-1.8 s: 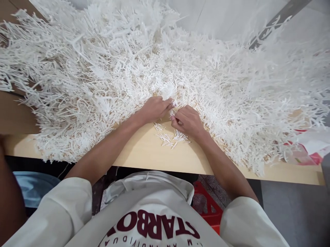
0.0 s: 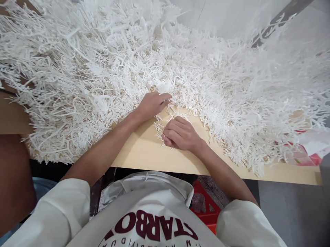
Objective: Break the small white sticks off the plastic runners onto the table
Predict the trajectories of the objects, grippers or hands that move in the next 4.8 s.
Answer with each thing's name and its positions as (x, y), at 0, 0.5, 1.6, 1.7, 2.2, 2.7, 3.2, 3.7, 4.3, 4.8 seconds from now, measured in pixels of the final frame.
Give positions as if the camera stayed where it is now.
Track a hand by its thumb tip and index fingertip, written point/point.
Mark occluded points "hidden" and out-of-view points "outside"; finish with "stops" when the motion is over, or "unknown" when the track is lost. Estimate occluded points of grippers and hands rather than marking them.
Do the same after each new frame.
white plastic runner with sticks: (168, 104) (172, 108) (175, 106) (175, 107) (173, 104) (175, 109) (169, 105) (170, 109) (173, 101) (178, 106)
left hand: (170, 99)/(168, 99) (168, 108)/(171, 107) (176, 106)/(168, 109) (175, 104)/(169, 108) (171, 102)/(167, 105) (173, 109)/(168, 111) (172, 100)/(166, 104) (170, 104)/(166, 107) (168, 99)/(178, 91) (174, 112)/(184, 93)
right hand: (166, 132)/(169, 135) (177, 107)/(176, 108) (178, 106)/(181, 110) (175, 111)/(180, 116) (177, 112)/(178, 116) (174, 110)/(175, 108) (173, 118)/(179, 124) (176, 116)/(179, 119) (172, 110)/(177, 100) (178, 107)/(177, 107)

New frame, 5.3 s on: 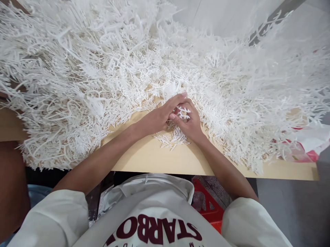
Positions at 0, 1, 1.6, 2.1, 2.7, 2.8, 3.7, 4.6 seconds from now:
white plastic runner with sticks: (183, 113) (206, 108) (191, 117) hidden hidden hidden hidden hidden
white plastic runner with sticks: hidden (167, 103) (166, 98) (166, 101) (172, 109) (173, 111) (170, 105) (165, 100)
left hand: (175, 118)/(186, 94) (167, 103)/(167, 96) (167, 98)/(165, 86) (172, 99)/(171, 98) (173, 111)/(172, 107) (174, 113)/(172, 109) (174, 106)/(171, 103) (169, 99)/(169, 95)
right hand: (171, 116)/(174, 112) (190, 106)/(197, 110) (183, 111)/(176, 101) (189, 108)/(185, 105) (177, 110)/(176, 112) (178, 110)/(178, 114) (174, 106)/(176, 112) (173, 106)/(175, 108)

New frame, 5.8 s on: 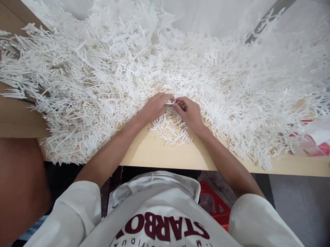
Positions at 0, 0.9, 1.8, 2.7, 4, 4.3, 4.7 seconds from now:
white plastic runner with sticks: (171, 102) (170, 103) (167, 102) (159, 93) (165, 94) (173, 102) (173, 104)
left hand: (162, 103)/(173, 101) (171, 105)/(173, 102) (172, 102)/(171, 103) (168, 93)/(168, 96) (170, 94)/(164, 97) (170, 103)/(171, 100) (167, 103)/(173, 102)
right hand: (174, 105)/(174, 104) (175, 107)/(176, 111) (173, 107)/(174, 112) (170, 118)/(171, 124) (183, 110)/(181, 108) (177, 105)/(178, 101) (178, 107)/(178, 103)

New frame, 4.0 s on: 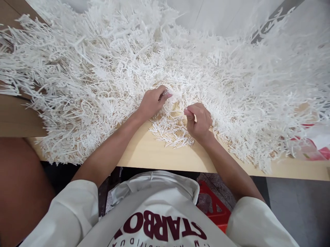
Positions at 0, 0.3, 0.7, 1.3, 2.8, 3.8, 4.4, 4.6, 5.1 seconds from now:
white plastic runner with sticks: (167, 94) (175, 102) (174, 104) (174, 105) (178, 106) (179, 102) (177, 104) (175, 105) (169, 101)
left hand: (172, 94)/(165, 97) (171, 103)/(173, 100) (168, 103)/(174, 102) (168, 103)/(173, 103) (173, 104)/(176, 106) (176, 106)/(177, 104) (180, 109)/(175, 104) (179, 109)/(174, 105) (173, 99)/(169, 103)
right hand: (186, 111)/(183, 109) (179, 105)/(179, 101) (179, 108)/(180, 104) (180, 109)/(181, 112) (181, 107)/(182, 109) (183, 104)/(181, 103) (181, 105)/(181, 103) (181, 105)/(181, 105) (169, 127)/(173, 132)

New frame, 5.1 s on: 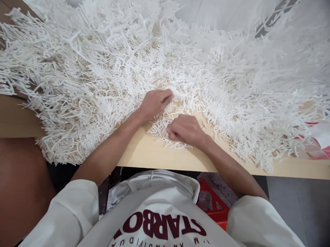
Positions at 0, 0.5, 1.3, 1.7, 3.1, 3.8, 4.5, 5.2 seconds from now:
white plastic runner with sticks: (169, 99) (177, 103) (176, 104) (177, 105) (176, 101) (171, 96) (154, 100) (156, 107)
left hand: (174, 98)/(169, 101) (175, 104)/(174, 104) (175, 105)/(171, 107) (174, 105)/(171, 108) (173, 97)/(174, 97) (163, 88)/(169, 81) (136, 78)/(156, 92) (152, 85)/(176, 97)
right hand: (169, 126)/(173, 131) (181, 106)/(179, 102) (181, 107)/(179, 107) (180, 107)/(179, 109) (190, 99)/(193, 104) (190, 96)/(191, 94) (217, 90)/(218, 80) (166, 120)/(168, 107)

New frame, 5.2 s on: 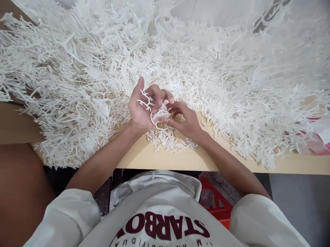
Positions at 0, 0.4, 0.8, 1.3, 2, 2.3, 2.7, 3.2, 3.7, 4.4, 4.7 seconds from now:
white plastic runner with sticks: (153, 108) (168, 108) (175, 107) (172, 103) (175, 102) (176, 108) (178, 110) (173, 101) (175, 107) (171, 99) (171, 100)
left hand: (147, 87)/(173, 97) (160, 89)/(177, 89) (179, 107)/(176, 103) (178, 106)/(170, 111) (173, 105)/(174, 104) (165, 108)/(178, 108) (168, 109)/(179, 109) (175, 99)/(173, 102) (172, 106)/(175, 107) (172, 95)/(172, 96) (175, 98)/(172, 101)
right hand: (164, 121)/(166, 108) (185, 105)/(177, 101) (185, 105)/(180, 104) (181, 105)/(179, 106) (175, 107)/(178, 104) (176, 113)/(184, 121) (178, 115)/(188, 123) (175, 105)/(176, 104) (176, 112)/(183, 121) (181, 100)/(178, 100) (174, 106)/(176, 110)

